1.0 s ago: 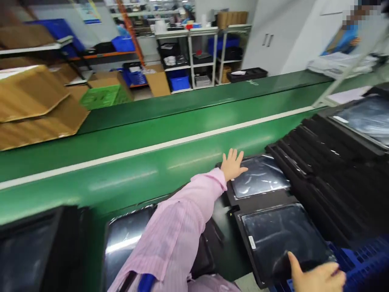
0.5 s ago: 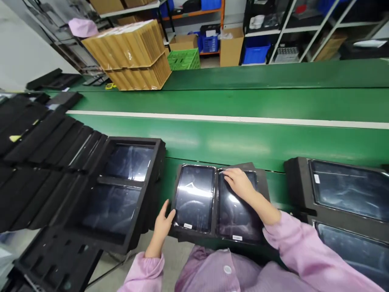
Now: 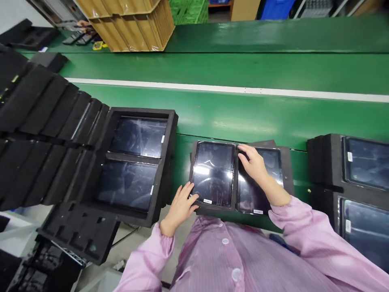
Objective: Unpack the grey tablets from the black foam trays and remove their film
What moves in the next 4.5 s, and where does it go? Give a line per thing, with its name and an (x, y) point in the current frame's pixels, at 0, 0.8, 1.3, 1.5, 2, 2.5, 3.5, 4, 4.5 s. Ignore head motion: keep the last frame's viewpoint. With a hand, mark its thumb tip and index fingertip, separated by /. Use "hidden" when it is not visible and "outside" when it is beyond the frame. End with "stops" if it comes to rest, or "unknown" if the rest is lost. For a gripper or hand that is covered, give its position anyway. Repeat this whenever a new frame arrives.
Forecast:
grey tablet with clear film: (213, 174) (213, 174) (213, 174) (213, 174) (213, 174) (213, 174) (213, 174) (209, 184) (207, 179)
grey tablet with clear film: (260, 181) (260, 181) (260, 181) (260, 181) (260, 181) (260, 181) (261, 186) (213, 180) (209, 173)
left hand: (193, 204)/(196, 197) (183, 187)/(184, 188) (196, 203)/(202, 194) (212, 179)/(212, 169) (249, 191)/(249, 183) (217, 153)/(213, 158) (240, 204)/(242, 206) (192, 180)/(192, 174) (193, 183)/(191, 172)
right hand: (239, 154)/(235, 148) (234, 169)/(234, 166) (221, 205)/(215, 205) (273, 181)/(272, 175) (306, 193)/(302, 185) (287, 174)/(279, 172) (276, 176)/(271, 175) (227, 170)/(226, 175) (215, 163)/(218, 163)

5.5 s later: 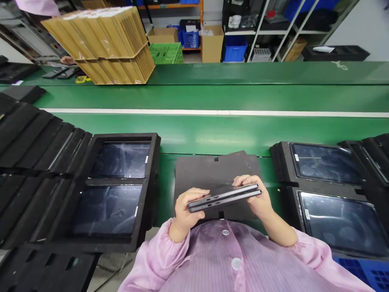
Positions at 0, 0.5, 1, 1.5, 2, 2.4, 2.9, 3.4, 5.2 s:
grey tablet with clear film: (225, 194) (217, 200) (224, 189) (217, 196) (218, 194) (217, 193) (218, 192) (219, 187) (231, 181)
grey tablet with clear film: (225, 201) (221, 205) (218, 190) (212, 195) (213, 192) (212, 191) (213, 191) (214, 188) (222, 181)
left hand: (204, 216)/(204, 198) (203, 214)/(201, 196) (200, 165)/(202, 165) (203, 157)/(201, 150) (204, 157)/(202, 150) (206, 162)/(202, 149) (209, 163)/(204, 147) (213, 199)/(208, 179) (215, 159)/(218, 137)
right hand: (247, 198)/(243, 188) (247, 202)/(243, 185) (222, 192)/(223, 174) (206, 160)/(203, 151) (204, 158)/(204, 151) (207, 163)/(203, 151) (208, 165)/(203, 148) (222, 185)/(216, 170) (235, 152)/(225, 131)

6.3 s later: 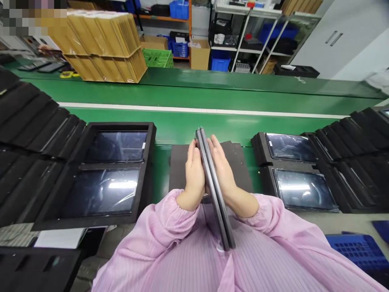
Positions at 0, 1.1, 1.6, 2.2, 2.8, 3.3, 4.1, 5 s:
grey tablet with clear film: (218, 188) (195, 168) (204, 163) (178, 180) (192, 167) (209, 153) (204, 155) (196, 160)
grey tablet with clear film: (212, 190) (198, 163) (206, 160) (226, 162) (235, 159) (235, 159) (235, 159) (240, 160)
black foam tray: (210, 172) (210, 172) (210, 172) (210, 172) (210, 172) (210, 172) (210, 172) (212, 164)
left hand: (196, 149)/(198, 141) (191, 180)/(189, 172) (199, 189)/(201, 180) (177, 180)/(175, 179) (175, 186)/(175, 180) (193, 183)/(192, 174) (212, 184)/(209, 162) unknown
right hand: (215, 150)/(202, 141) (213, 144)/(214, 150) (187, 230)/(197, 231) (235, 152)/(230, 152) (215, 152)/(218, 160) unknown

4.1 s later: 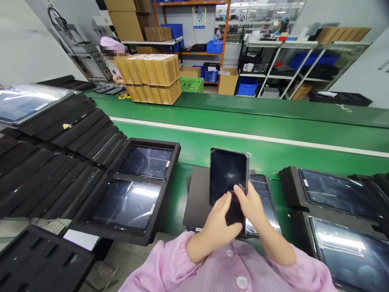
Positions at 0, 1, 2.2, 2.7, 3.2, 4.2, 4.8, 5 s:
grey tablet with clear film: (229, 188) (215, 187) (329, 182) (343, 186) stops
grey tablet with clear film: (261, 205) (266, 198) (355, 248) (369, 265) outside stops
black foam tray: (222, 201) (232, 194) (336, 216) (343, 217) (361, 220) stops
right hand: (231, 188)/(230, 184) (274, 196)/(273, 196) (361, 190)/(360, 198) outside/(377, 256) (336, 220)/(333, 206) (256, 248)/(254, 224) (263, 218)/(267, 208) (254, 192)/(257, 188)

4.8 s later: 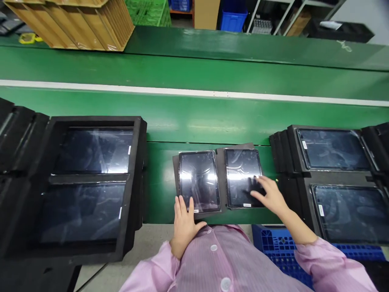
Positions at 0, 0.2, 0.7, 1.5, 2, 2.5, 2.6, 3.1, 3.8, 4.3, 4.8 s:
grey tablet with clear film: (199, 182) (199, 182) (199, 182) (200, 179) (197, 180) (195, 170) (195, 170) (195, 170) (195, 170) (195, 170) (196, 187)
grey tablet with clear film: (244, 178) (244, 178) (244, 178) (244, 178) (244, 178) (244, 178) (244, 178) (244, 178) (246, 173) (247, 179) (198, 185)
left hand: (203, 219)/(191, 197) (203, 217)/(188, 200) (181, 193)/(173, 183) (180, 175)/(173, 169) (180, 175)/(173, 166) (231, 190)/(238, 187) (229, 185)/(233, 173) (225, 177)/(225, 166) (221, 191)/(231, 192) (217, 201)/(231, 197) (180, 199)/(178, 185)
right hand: (251, 190)/(254, 178) (242, 166)/(244, 160) (204, 171)/(207, 176) (207, 187)/(205, 190) (219, 185)/(212, 171) (251, 146)/(251, 141) (250, 152)/(249, 147) (259, 199)/(255, 182) (266, 167)/(265, 176) (256, 175)/(254, 178) (207, 183)/(211, 180)

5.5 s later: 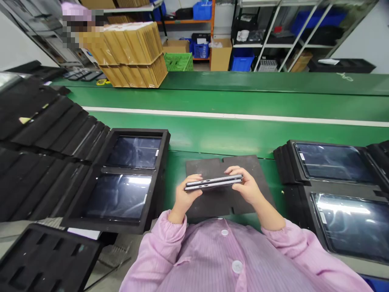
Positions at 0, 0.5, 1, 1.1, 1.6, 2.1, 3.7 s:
left hand: (202, 192)/(198, 183) (197, 201)/(200, 187) unknown
right hand: (230, 189)/(230, 179) (237, 194)/(232, 181) (219, 186)/(221, 183) (217, 183)/(220, 177) (209, 157)/(208, 151) (205, 155)/(204, 151) (213, 181)/(211, 166)

